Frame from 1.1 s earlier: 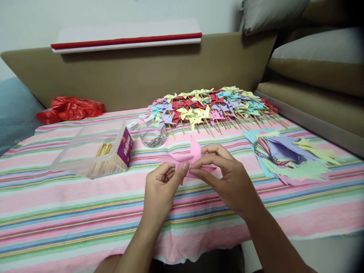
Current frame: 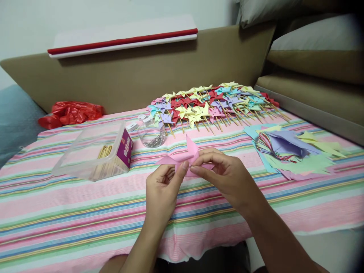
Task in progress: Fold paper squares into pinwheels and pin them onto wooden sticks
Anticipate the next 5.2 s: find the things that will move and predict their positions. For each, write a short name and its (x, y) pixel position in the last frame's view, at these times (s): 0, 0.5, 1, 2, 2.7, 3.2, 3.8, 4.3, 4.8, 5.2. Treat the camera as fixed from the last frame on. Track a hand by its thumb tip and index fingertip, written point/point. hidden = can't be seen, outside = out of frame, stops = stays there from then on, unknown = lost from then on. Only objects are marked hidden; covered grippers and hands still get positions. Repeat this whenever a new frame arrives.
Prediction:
pink paper pinwheel: (185, 158) (186, 158) (191, 161) (194, 161) (193, 165) (193, 166) (192, 166) (193, 165) (193, 162) (194, 167)
left hand: (188, 165)/(183, 178) (189, 166)/(184, 181) (191, 169)/(195, 173) (191, 171)/(189, 162) (186, 171)/(190, 165) (184, 170)/(188, 166) (185, 171)/(187, 166) (187, 171)/(190, 163) (189, 167)/(191, 166) (187, 171)/(194, 167)

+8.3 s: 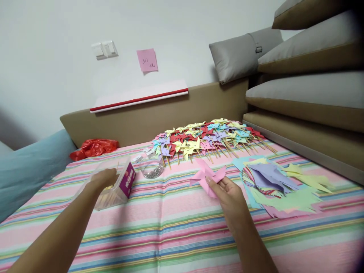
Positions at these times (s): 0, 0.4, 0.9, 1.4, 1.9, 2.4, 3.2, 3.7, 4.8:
pink paper pinwheel: (206, 177) (201, 176) (191, 207) (190, 209) (190, 211) (192, 201) (193, 183) (184, 170) (185, 144)
thin wooden stick: hidden (156, 175) (176, 199) (177, 206) (179, 207) (174, 213) (174, 204) (175, 192) (181, 157)
left hand: (120, 165)/(114, 170) (153, 187)/(154, 186) (170, 209)/(176, 204) (171, 213)/(177, 212) (172, 215)/(179, 211) (168, 217)/(174, 215) (169, 214)/(173, 208) (173, 199)/(176, 203) unknown
right hand: (206, 175)/(206, 172) (200, 179)/(199, 174) (186, 209)/(183, 210) (183, 212)/(177, 212) (183, 213)/(178, 213) (184, 203)/(185, 205) (186, 188)/(197, 181) (178, 191)/(178, 190) (177, 157)/(181, 165)

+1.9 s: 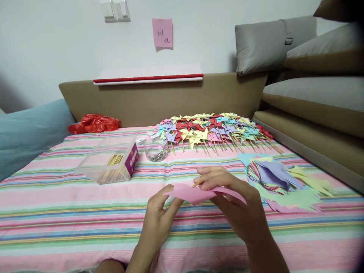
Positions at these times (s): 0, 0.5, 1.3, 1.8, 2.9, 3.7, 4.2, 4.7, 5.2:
pink paper pinwheel: (198, 194) (200, 185) (200, 169) (192, 156) (194, 132) (169, 120) stops
thin wooden stick: (191, 189) (186, 193) (185, 185) (184, 175) (190, 143) hidden hidden hidden hidden
lavender paper square: (279, 173) (279, 173) (279, 173) (279, 173) (279, 173) (274, 171) (271, 170) (279, 168) (192, 173)
left hand: (183, 195)/(190, 192) (179, 197)/(187, 195) (179, 193)/(184, 188) (183, 181)/(184, 185) unknown
right hand: (204, 192)/(201, 192) (204, 183)/(205, 185) (202, 171)/(211, 166) (191, 173)/(187, 173) (187, 142)/(188, 151) (202, 130)/(207, 131) (270, 180)/(268, 173) (291, 169)/(287, 167) (202, 166)/(199, 164)

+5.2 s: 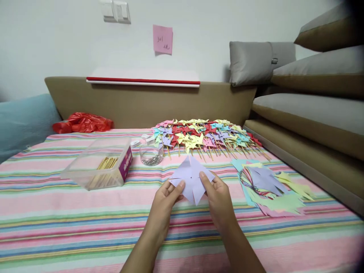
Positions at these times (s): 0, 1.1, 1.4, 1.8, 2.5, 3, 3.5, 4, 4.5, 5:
lavender paper square: (191, 178) (177, 177) (179, 175) (183, 176) (186, 181) (185, 184) (186, 180) (169, 175) (178, 176) (182, 177)
left hand: (183, 179)/(185, 177) (176, 178)/(174, 172) (181, 180)/(180, 174) (186, 182)/(183, 173) (187, 187)/(184, 178) (186, 188)/(180, 175) (187, 183)/(184, 185) (170, 177)/(168, 179) (180, 181)/(176, 188) (184, 182)/(179, 189)
right hand: (201, 172)/(198, 169) (184, 192)/(181, 188) (189, 184)/(188, 184) (188, 183)/(189, 182) (188, 185)/(188, 177) (187, 184)/(186, 181) (187, 181)/(184, 180) (180, 195)/(178, 188) (184, 184)/(184, 185) (185, 183)/(188, 185)

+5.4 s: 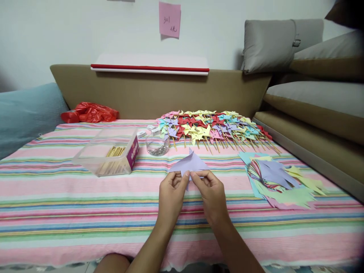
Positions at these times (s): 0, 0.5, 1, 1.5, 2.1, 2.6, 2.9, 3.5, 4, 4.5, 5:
lavender paper square: (189, 165) (190, 167) (195, 177) (195, 171) (192, 168) (182, 165) (186, 164) (191, 165) (193, 165) (197, 172) (195, 174)
left hand: (192, 172)/(186, 178) (190, 171)/(185, 180) (194, 178)/(188, 188) (192, 177)/(187, 173) (192, 170)/(191, 174) (180, 166)/(179, 169) (185, 168)/(183, 172) (191, 171)/(189, 177) (193, 172)/(186, 182) (193, 176)/(191, 184) (192, 174)/(188, 180)
right hand: (192, 173)/(195, 176) (192, 172)/(210, 165) (195, 179)/(192, 175) (195, 174)/(192, 172) (192, 171)/(191, 169) (188, 181)/(186, 171) (192, 173)/(190, 176) (193, 171)/(195, 174) (193, 172)/(197, 177) (195, 175)/(195, 170) (194, 175)/(192, 174)

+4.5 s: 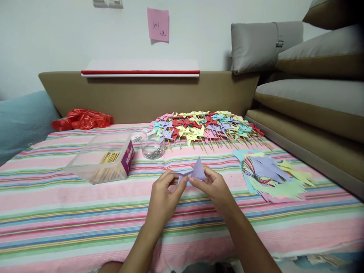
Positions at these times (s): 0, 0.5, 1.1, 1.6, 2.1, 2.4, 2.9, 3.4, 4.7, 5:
lavender paper square: (192, 174) (190, 176) (189, 176) (189, 176) (188, 174) (186, 175) (184, 178) (187, 183) (176, 171) (181, 169)
left hand: (188, 177)/(186, 186) (187, 175)/(184, 182) (183, 172)/(185, 175) (182, 173)/(182, 174) (188, 175)/(187, 177) (183, 172)/(184, 174) (182, 173)/(182, 176) (186, 179)/(186, 185) (175, 169)/(174, 172) (183, 172)/(182, 177)
right hand: (189, 177)/(190, 172) (188, 177)/(187, 176) (190, 176)/(185, 174) (190, 176)/(186, 176) (187, 176)/(184, 174) (193, 171)/(191, 165) (199, 179)/(194, 170) (187, 184)/(185, 188) (182, 188)/(181, 178) (188, 176)/(186, 180)

